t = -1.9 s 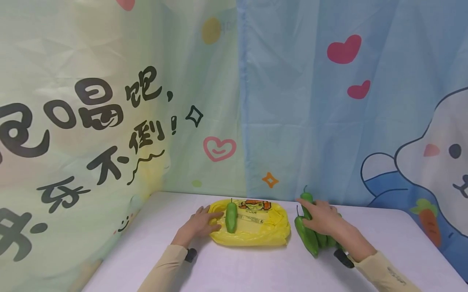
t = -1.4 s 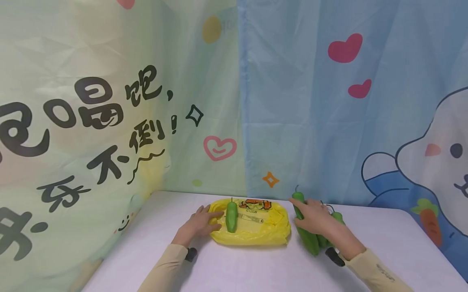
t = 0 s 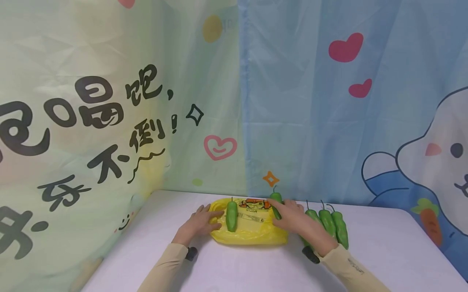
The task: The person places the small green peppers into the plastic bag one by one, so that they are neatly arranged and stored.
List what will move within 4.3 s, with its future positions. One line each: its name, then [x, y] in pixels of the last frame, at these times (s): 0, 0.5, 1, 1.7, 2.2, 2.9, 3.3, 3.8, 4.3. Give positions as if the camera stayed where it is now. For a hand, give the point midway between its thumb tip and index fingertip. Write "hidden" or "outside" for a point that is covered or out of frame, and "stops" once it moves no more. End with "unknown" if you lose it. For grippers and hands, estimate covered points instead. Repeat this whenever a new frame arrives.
small green pepper: [277, 205] [269, 206] [262, 207] [251, 210] [245, 211] stops
right hand: [275, 208] [267, 208] [259, 209] [248, 212] [243, 212] [241, 210] stops

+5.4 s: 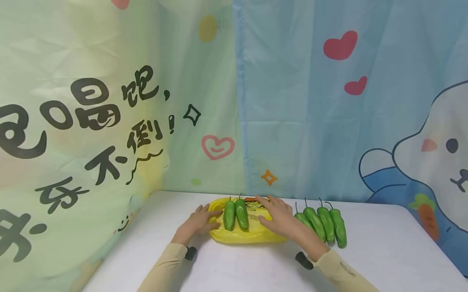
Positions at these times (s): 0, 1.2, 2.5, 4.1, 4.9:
right hand: [263, 204] [284, 206] [314, 210] [336, 221] [337, 221]

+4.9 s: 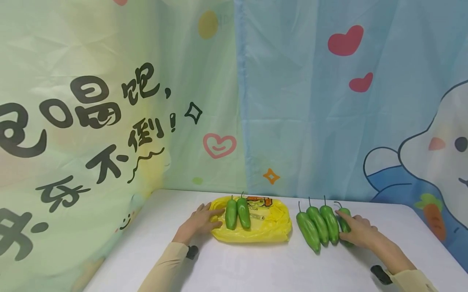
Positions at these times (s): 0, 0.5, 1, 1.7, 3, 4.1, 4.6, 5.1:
small green pepper: [345, 225] [347, 222] [346, 217] [338, 213] [324, 207] [301, 204] [292, 205] [284, 207]
right hand: [341, 221] [341, 216] [341, 212] [334, 209] [319, 203] [296, 201] [287, 203] [279, 202]

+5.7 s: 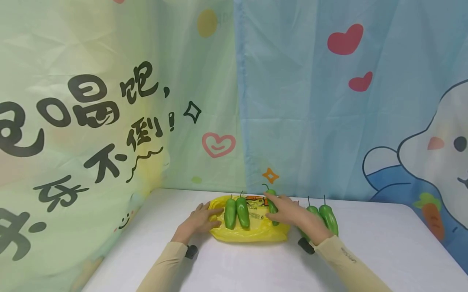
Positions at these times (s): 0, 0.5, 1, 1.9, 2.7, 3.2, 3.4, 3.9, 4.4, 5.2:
small green pepper: [273, 206] [267, 208] [259, 210] [251, 213] stops
right hand: [269, 202] [263, 203] [256, 205] stops

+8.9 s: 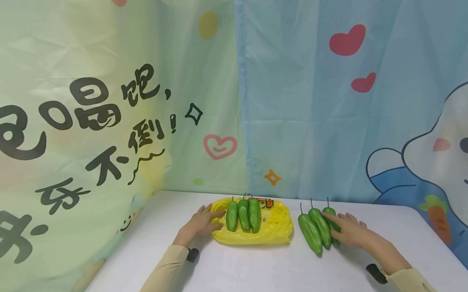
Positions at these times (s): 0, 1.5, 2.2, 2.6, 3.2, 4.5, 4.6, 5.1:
small green pepper: [333, 225] [334, 223] [335, 219] [336, 217] [334, 215] [325, 212] [324, 211] [320, 210]
right hand: [330, 220] [330, 217] [331, 214] [332, 212] [331, 210] [323, 209] [322, 209] [318, 208]

